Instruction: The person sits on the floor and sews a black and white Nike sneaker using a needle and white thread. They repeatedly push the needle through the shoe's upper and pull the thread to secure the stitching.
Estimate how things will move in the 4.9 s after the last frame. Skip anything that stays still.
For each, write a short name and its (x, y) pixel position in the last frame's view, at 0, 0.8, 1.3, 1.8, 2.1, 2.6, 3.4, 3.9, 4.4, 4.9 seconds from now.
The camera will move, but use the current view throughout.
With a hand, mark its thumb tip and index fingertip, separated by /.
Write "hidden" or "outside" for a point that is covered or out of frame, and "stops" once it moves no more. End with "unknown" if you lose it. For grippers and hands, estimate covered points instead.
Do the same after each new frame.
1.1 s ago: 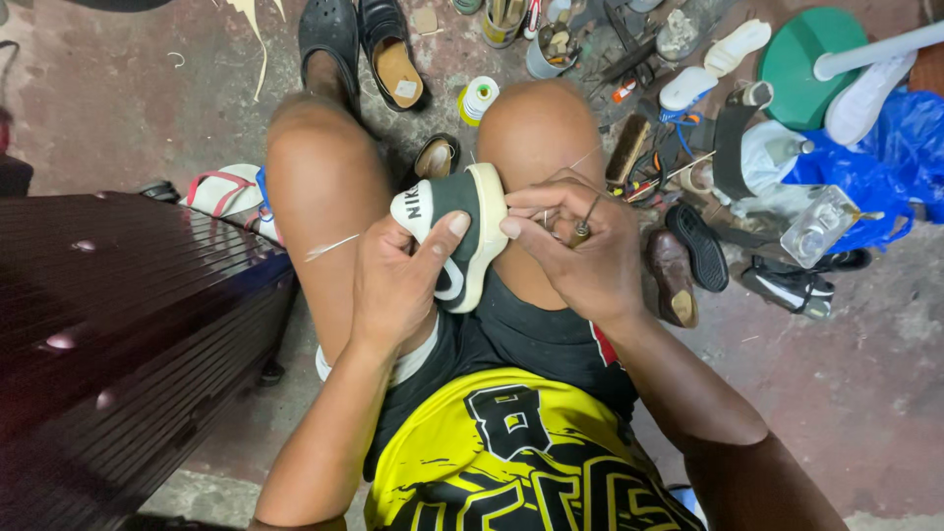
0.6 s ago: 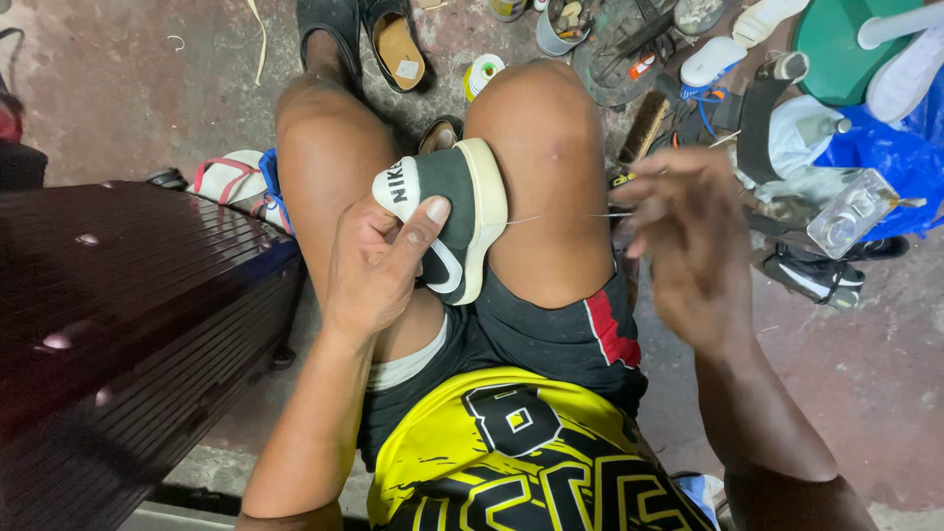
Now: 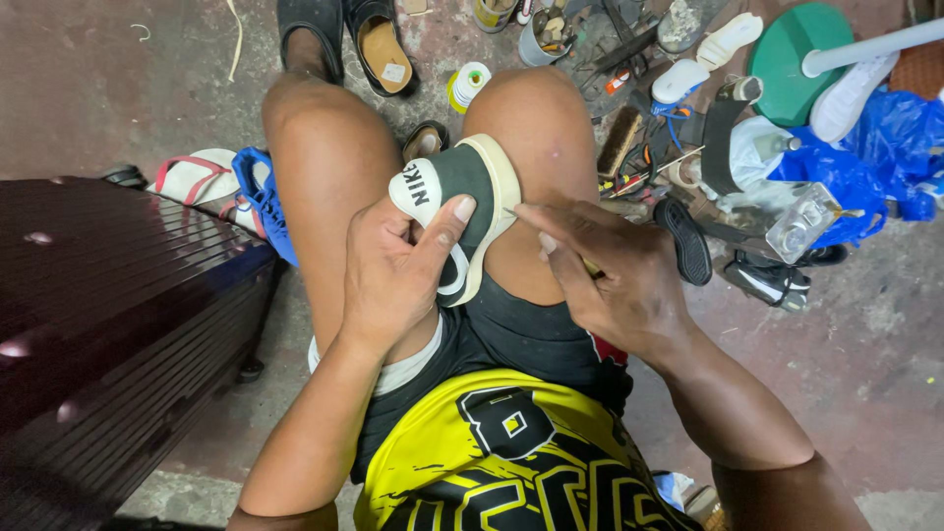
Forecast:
black and white Nike sneaker: (457, 211) (443, 192) (426, 187) (424, 194) (422, 197) (453, 239) (474, 214) (450, 214) stops
sewing awl needle with handle: (549, 236) (522, 210) (504, 210) (497, 208) (528, 211) (577, 217) (576, 212) (515, 226) (503, 217) (512, 224)
left hand: (467, 207)/(471, 198) (470, 216)/(469, 207) (466, 218)/(457, 218) (464, 220)/(463, 225) (464, 217)/(457, 228) (113, 291)/(106, 274) (435, 242)/(453, 238) (442, 248)/(459, 212) (459, 241)/(467, 221) (448, 251)/(463, 237)
right hand: (550, 239)/(524, 204) (550, 222)/(525, 202) (540, 244)/(525, 228) (510, 229)/(504, 212) (522, 234)/(535, 229) (564, 221)/(564, 215) (563, 208)/(564, 205) (518, 232)/(516, 225) (515, 231)/(511, 217) (527, 238)/(525, 226)

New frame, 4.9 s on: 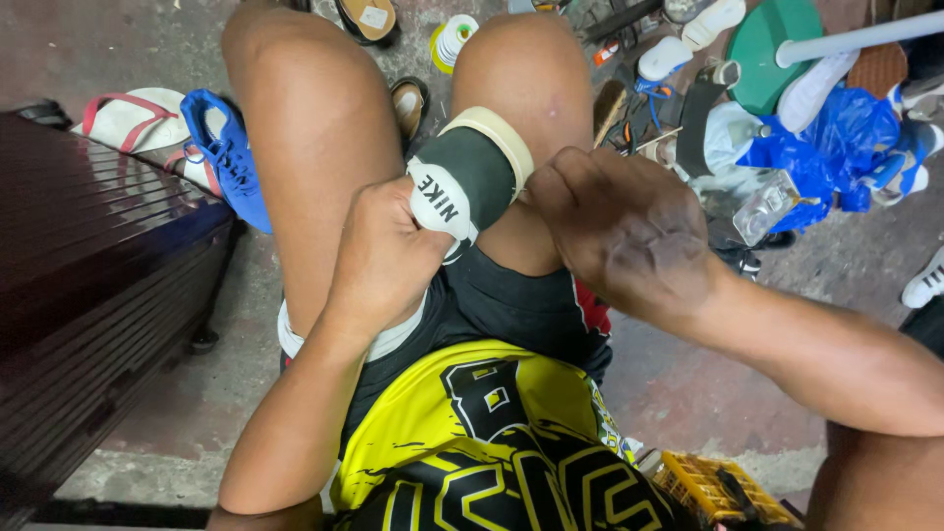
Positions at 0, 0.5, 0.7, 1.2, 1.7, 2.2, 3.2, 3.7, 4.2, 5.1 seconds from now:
black and white Nike sneaker: (466, 177) (460, 181) (481, 167) (481, 167) (481, 167) (481, 167) (481, 167) (481, 167) (481, 167) (446, 194)
sewing awl needle with handle: (528, 198) (598, 172) (584, 183) (557, 194) (593, 181) (606, 199) (639, 168) (547, 219) (537, 216) (521, 213)
white sewing thread: (532, 188) (544, 183) (534, 192) (529, 194) (485, 194) (517, 206) (552, 201) (499, 214) (551, 172) (506, 217)
left hand: (453, 225)/(469, 210) (432, 228)/(451, 212) (365, 226)/(362, 214) (519, 200)/(517, 188) (456, 194)/(456, 191) (418, 182)/(410, 185) (486, 217)/(484, 139) (546, 253)/(500, 116) (546, 272)/(477, 122) (429, 246)/(442, 234)
right hand: (543, 213)/(544, 199) (587, 193)/(645, 174) (589, 204)/(623, 190) (559, 204)/(591, 197) (547, 261)/(507, 181) (560, 214)/(574, 219) (584, 171)/(589, 168) (514, 215)/(521, 202) (822, 106)/(820, 70) (478, 255)/(491, 149)

